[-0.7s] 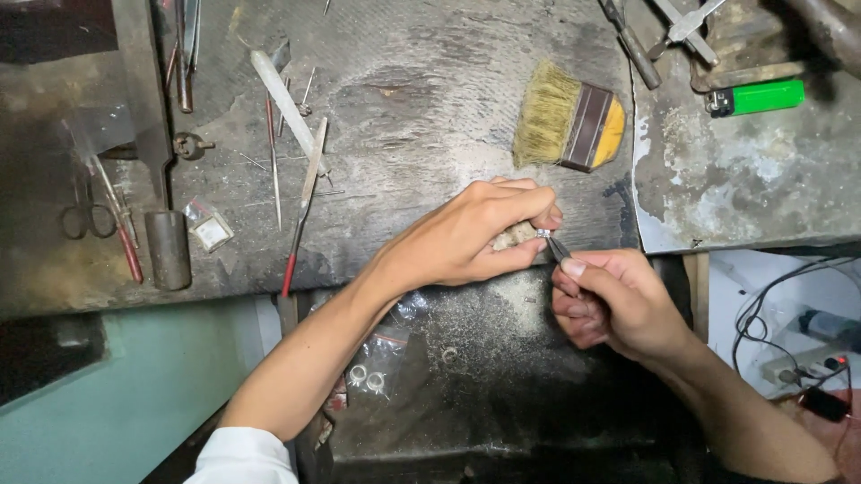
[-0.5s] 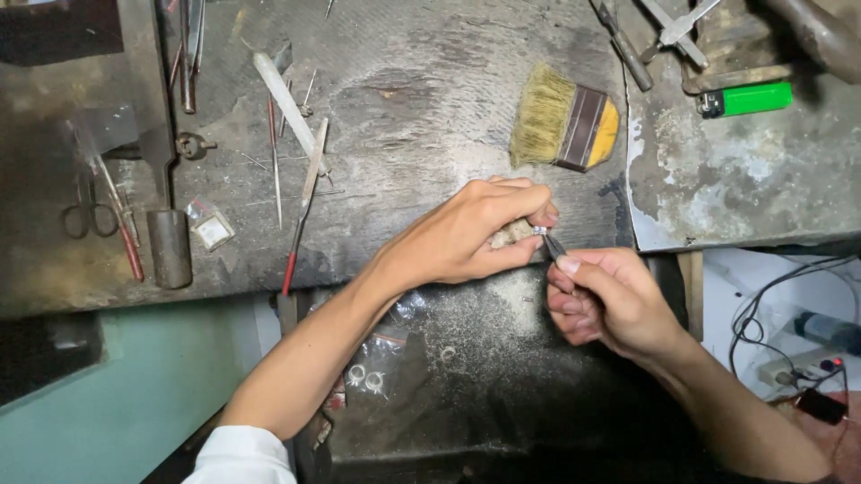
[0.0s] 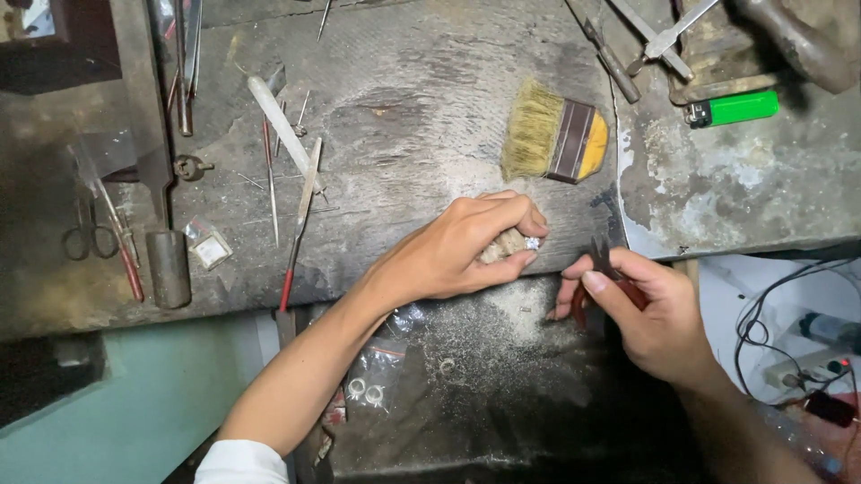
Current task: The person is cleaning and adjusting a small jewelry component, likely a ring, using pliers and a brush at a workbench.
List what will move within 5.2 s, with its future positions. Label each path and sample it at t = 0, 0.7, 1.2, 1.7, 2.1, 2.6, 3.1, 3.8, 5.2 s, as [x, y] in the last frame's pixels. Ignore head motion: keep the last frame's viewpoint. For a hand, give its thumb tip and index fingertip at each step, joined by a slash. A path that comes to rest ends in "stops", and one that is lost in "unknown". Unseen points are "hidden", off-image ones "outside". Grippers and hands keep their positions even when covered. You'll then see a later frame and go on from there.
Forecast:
silver ring: [531, 243] [535, 232] [523, 226] [514, 216] [518, 223] [520, 228] [521, 230] [495, 207] [419, 234]
red-handled pliers: [605, 278] [604, 256] [589, 247] [593, 247] [586, 234] [584, 240] [593, 219] [565, 219] [568, 219]
jeweler's saw with wooden handle: [669, 39] [669, 39] [669, 39] [669, 39] [669, 39] [669, 39] [669, 39] [669, 39] [634, 320]
left hand: [533, 256]/[524, 241] [545, 243]/[539, 224] [534, 236]/[523, 221] [531, 234]/[517, 208] [515, 243]/[519, 198] [505, 239]/[519, 206] [504, 236]/[524, 192] [499, 225]/[500, 181] [262, 167]/[243, 154]
right hand: [586, 278]/[567, 277] [562, 241]/[558, 237] [554, 234]/[547, 229] [575, 246]/[553, 241] [535, 232]/[541, 208] [520, 244]/[544, 217] [586, 229]/[582, 199] [550, 214]/[559, 190] [578, 376]/[595, 333]

